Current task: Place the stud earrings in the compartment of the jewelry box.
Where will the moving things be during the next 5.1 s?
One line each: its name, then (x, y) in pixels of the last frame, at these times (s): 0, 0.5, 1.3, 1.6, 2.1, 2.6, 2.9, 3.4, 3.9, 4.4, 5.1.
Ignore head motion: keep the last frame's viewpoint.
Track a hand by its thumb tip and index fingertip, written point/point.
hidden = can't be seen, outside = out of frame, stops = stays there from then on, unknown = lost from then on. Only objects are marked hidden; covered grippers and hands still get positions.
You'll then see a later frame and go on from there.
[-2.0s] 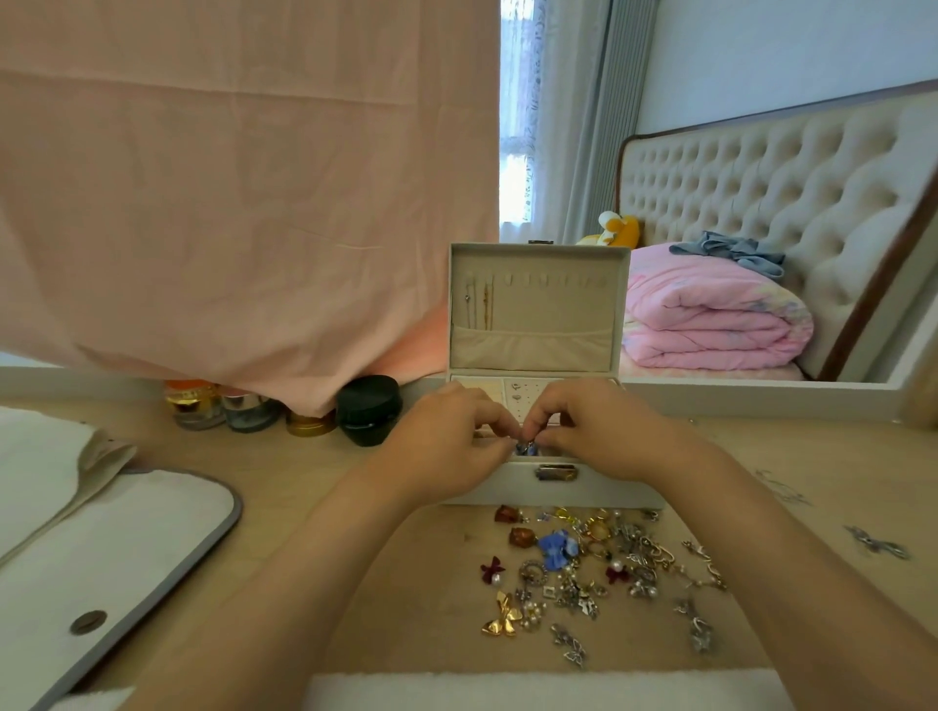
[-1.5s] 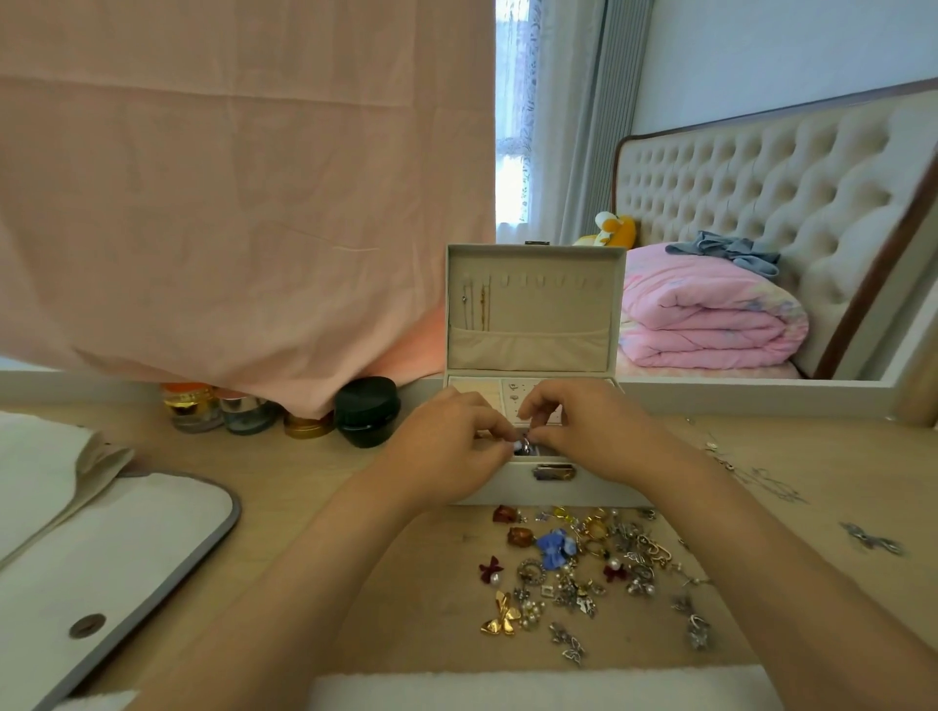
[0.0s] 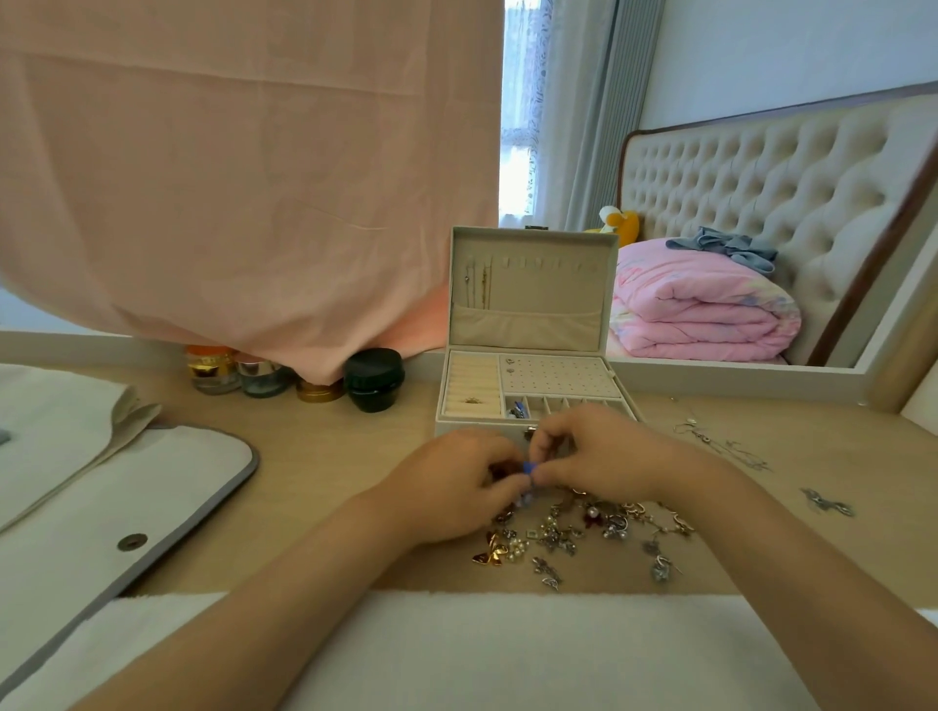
blue flower earring: (528, 475) (528, 420) (511, 407) (517, 400) (506, 346) (526, 374) (519, 397) (510, 400) stops
left hand: (532, 476)/(533, 472) (516, 422)/(524, 428) (510, 408)/(516, 403) (509, 394)/(519, 393) (514, 349)/(509, 340) (516, 398)/(523, 395) (508, 402)/(515, 403) (505, 396)/(507, 387) (510, 398)/(520, 391) (511, 405)/(519, 402) (502, 390)/(504, 384)
right hand: (529, 477)/(534, 471) (541, 427)/(525, 405) (519, 397)/(520, 403) (518, 397)/(515, 392) (505, 353)/(504, 351) (525, 375)/(527, 369) (519, 393)/(511, 389) (512, 396)/(500, 390) (523, 396)/(509, 399) (529, 397)/(513, 399) (523, 395)/(504, 396)

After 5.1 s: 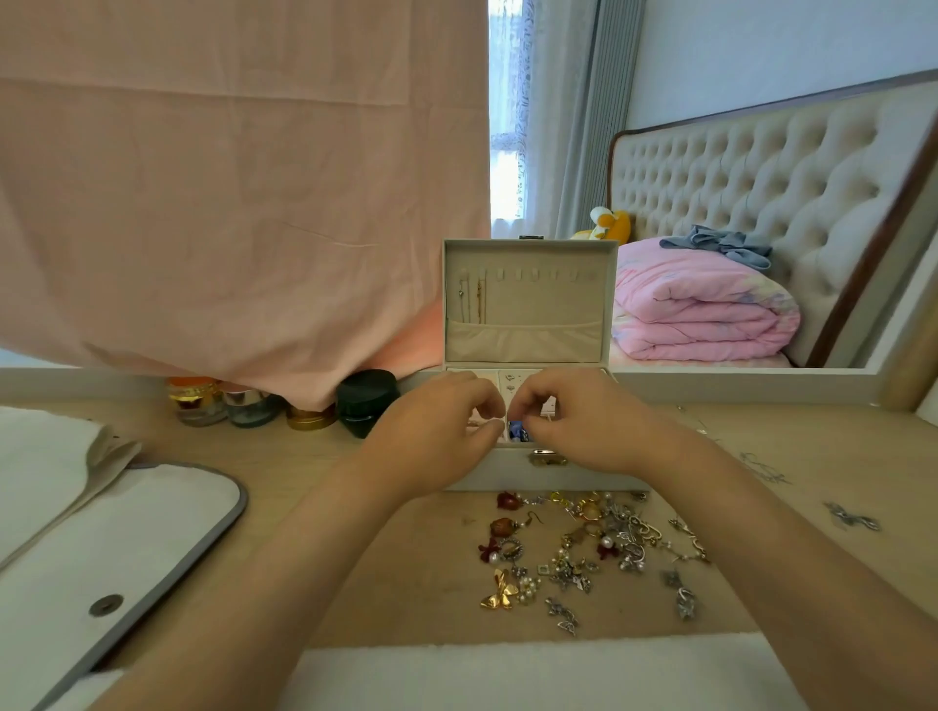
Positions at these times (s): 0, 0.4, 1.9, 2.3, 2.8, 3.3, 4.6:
amber drop earring: (503, 526) (503, 526) (475, 467) (489, 420) (518, 363) (543, 417) hidden
dark red drop earring: (509, 500) hidden (504, 489) (542, 407) (546, 399) (554, 424) (543, 431)
left hand: (504, 415)/(506, 407) (488, 496)/(501, 487) (478, 469)/(486, 459) (493, 425)/(502, 414) (525, 364)/(523, 345) (546, 414)/(549, 401) (536, 416)/(542, 408)
right hand: (527, 418)/(507, 420) (500, 515)/(483, 503) (509, 497)/(485, 485) (540, 419)/(535, 402) (550, 411)/(543, 391) (555, 437)/(553, 419) (552, 422)/(539, 426)

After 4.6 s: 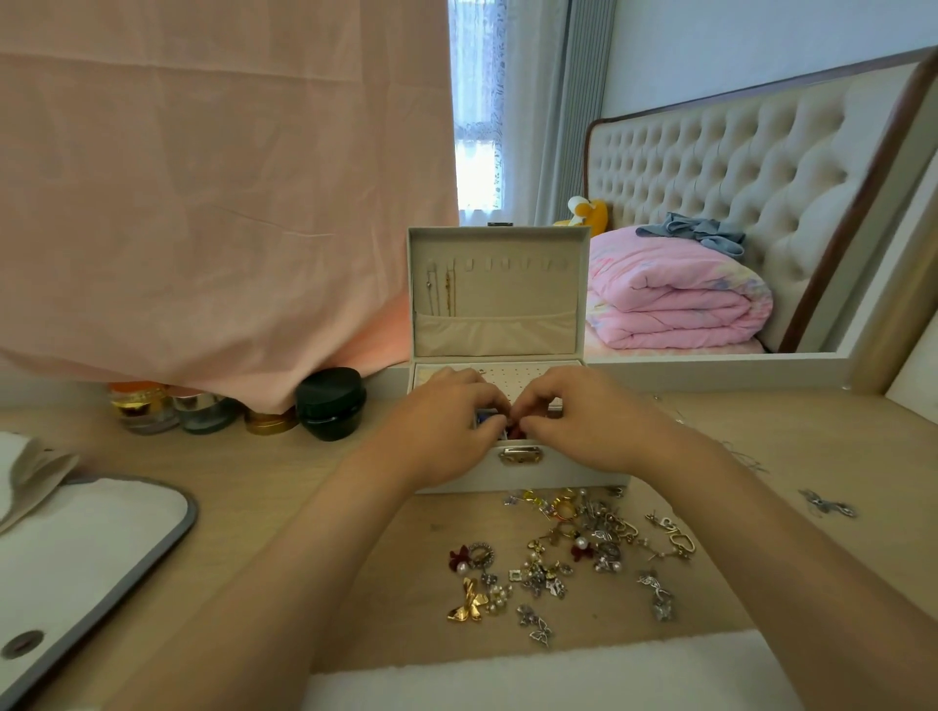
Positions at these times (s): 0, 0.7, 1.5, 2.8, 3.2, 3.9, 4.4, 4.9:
silver ring: (481, 556) (481, 556) (469, 493) (436, 394) (434, 401) (432, 411) (441, 415) (442, 416)
left hand: (506, 412)/(513, 404) (464, 541)/(465, 532) (470, 508)/(467, 473) (407, 400)/(418, 377) (417, 399)/(431, 387) (418, 404)/(431, 394) (424, 410)/(438, 398) (429, 409)/(440, 401)
right hand: (522, 418)/(509, 423) (491, 543)/(461, 530) (466, 510)/(470, 490) (433, 388)/(426, 382) (437, 391)/(431, 388) (436, 403)/(426, 407) (448, 403)/(434, 407) (445, 407)/(435, 409)

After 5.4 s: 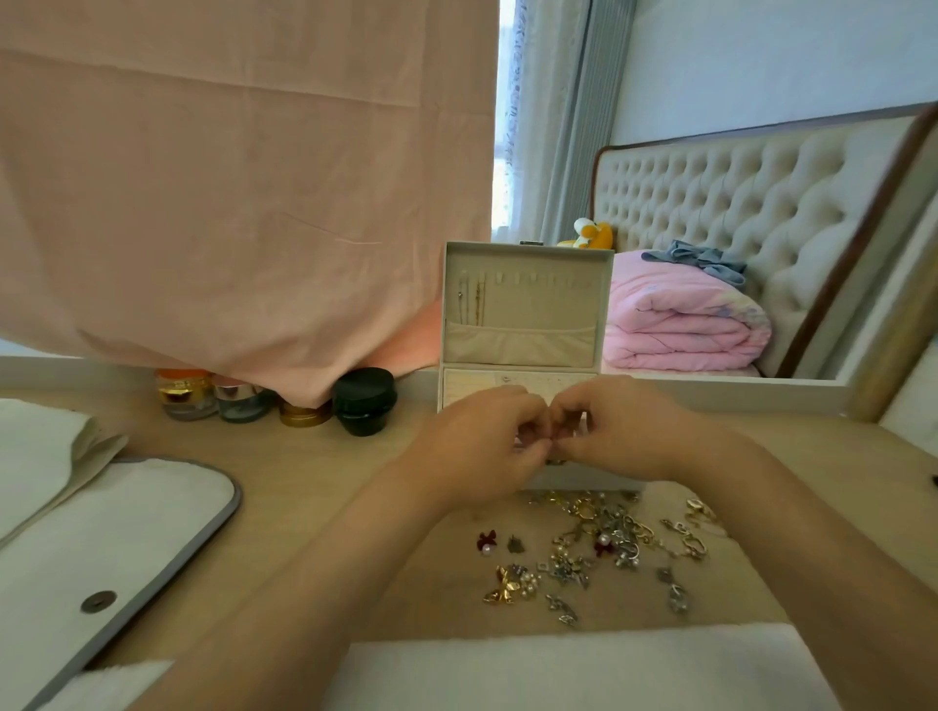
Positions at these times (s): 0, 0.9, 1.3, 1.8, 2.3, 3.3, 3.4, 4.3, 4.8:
gold ring: (585, 509) (567, 508) (559, 442) (513, 399) (467, 390) (466, 407) stops
left hand: (549, 440)/(547, 437) (577, 517)/(584, 486) (558, 457)/(555, 436) (505, 400)/(511, 387) (449, 403)/(450, 377) (472, 410)/(470, 386) (470, 409)/(469, 389) (556, 480)/(564, 478) (557, 511)/(568, 498)
right hand: (547, 447)/(550, 446) (572, 517)/(580, 501) (565, 440)/(564, 442) (518, 406)/(520, 395) (473, 387)/(468, 376) (476, 399)/(469, 403) (478, 398)/(468, 402) (583, 490)/(559, 478) (594, 495)/(578, 499)

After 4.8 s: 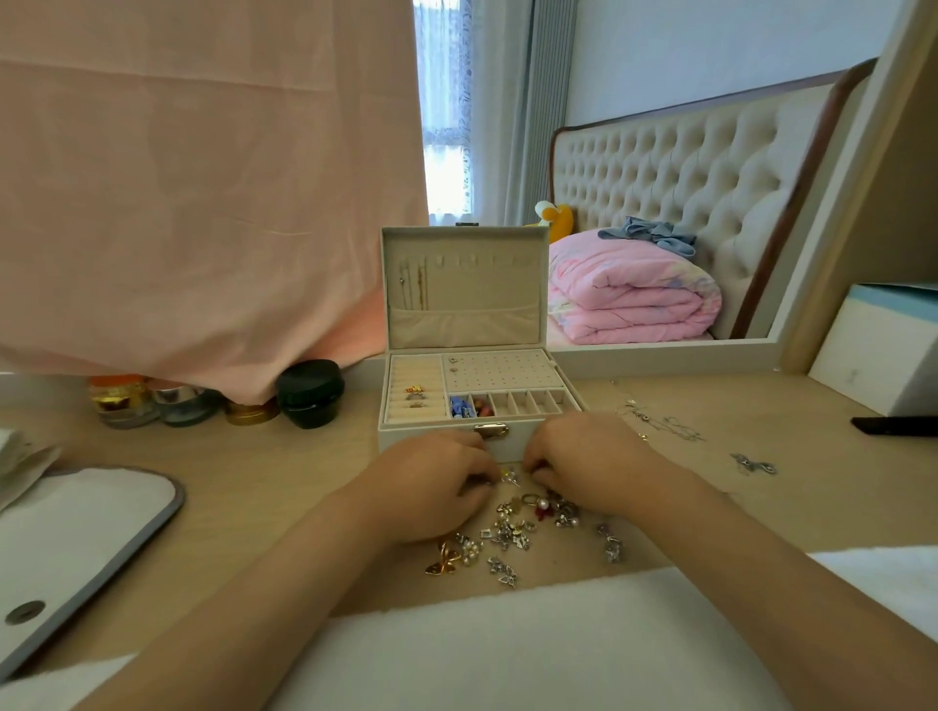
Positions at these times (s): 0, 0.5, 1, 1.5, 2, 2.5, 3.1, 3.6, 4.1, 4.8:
small gold pearl earring: hidden hidden (482, 424) (458, 416) (466, 420) (485, 369) (493, 375) (500, 398) (502, 411) (502, 411)
small gold pearl earring: hidden hidden hidden hidden (490, 457) (497, 395) (497, 377) (501, 400) (504, 413) (504, 413)
left hand: (498, 480)/(510, 468) (488, 475)/(522, 443) (483, 433)/(486, 421) (457, 413)/(471, 401) (463, 416)/(474, 412) (483, 370)/(485, 364) (500, 374)/(494, 373) (500, 403)/(493, 375) (493, 403)/(485, 374) (410, 499)/(421, 483)
right hand: (536, 463)/(523, 468) (521, 476)/(512, 472) (487, 417)/(484, 430) (467, 483)/(475, 476) (487, 466)/(490, 457) (499, 395)/(503, 395) (493, 377)/(495, 375) (502, 393)/(503, 396) (494, 383)/(488, 385) (433, 521)/(410, 516)

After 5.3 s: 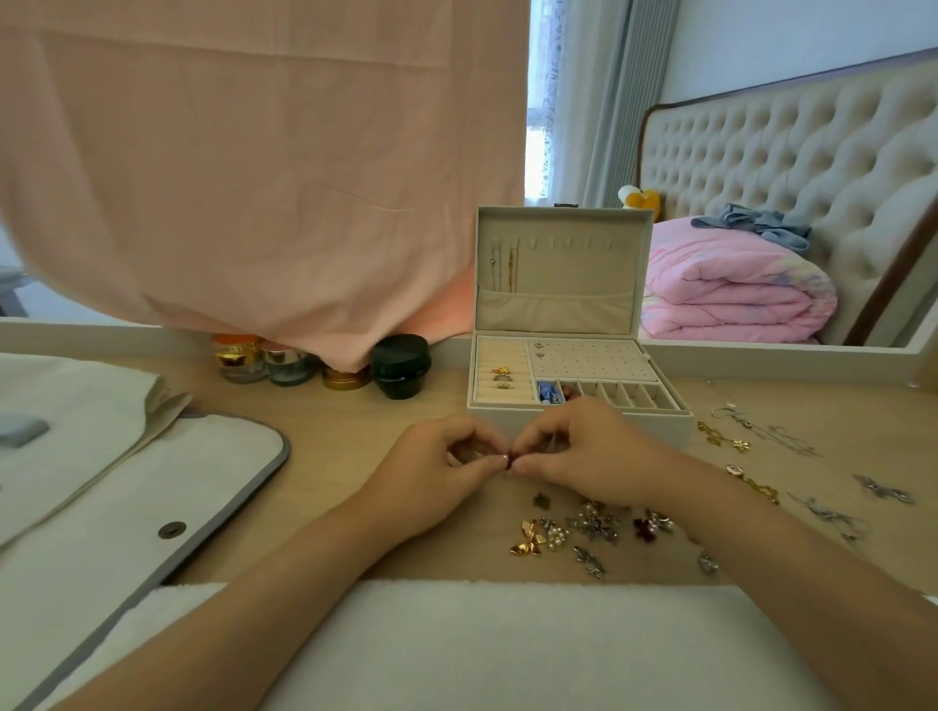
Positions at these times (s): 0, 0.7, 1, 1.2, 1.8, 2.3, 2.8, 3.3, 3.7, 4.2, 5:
red bow pearl stud earring: (509, 460) (533, 404) (565, 358) (588, 332) (594, 341) (555, 330) (562, 334) (555, 342) (556, 340) (561, 341) (573, 343)
red bow pearl stud earring: (645, 529) (645, 529) (645, 529) (645, 529) (645, 529) (645, 529) (645, 529) (645, 529) (645, 529) (645, 529) (619, 499)
left hand: (505, 460)/(514, 447) (524, 399)/(531, 384) (556, 355)/(559, 351) (582, 321)/(584, 325) (538, 334)/(550, 322) (555, 370)/(546, 342) (559, 367)/(547, 342) (558, 367)/(546, 341) (560, 368)/(548, 340) (614, 388)/(608, 386) (621, 508)/(627, 482)
right hand: (508, 466)/(508, 462) (539, 398)/(529, 401) (568, 360)/(569, 356) (597, 329)/(586, 323) (595, 348)/(594, 334) (558, 334)/(554, 330) (561, 336)/(560, 334) (562, 338)/(554, 339) (573, 338)/(553, 336) (621, 409)/(615, 406) (621, 494)/(627, 502)

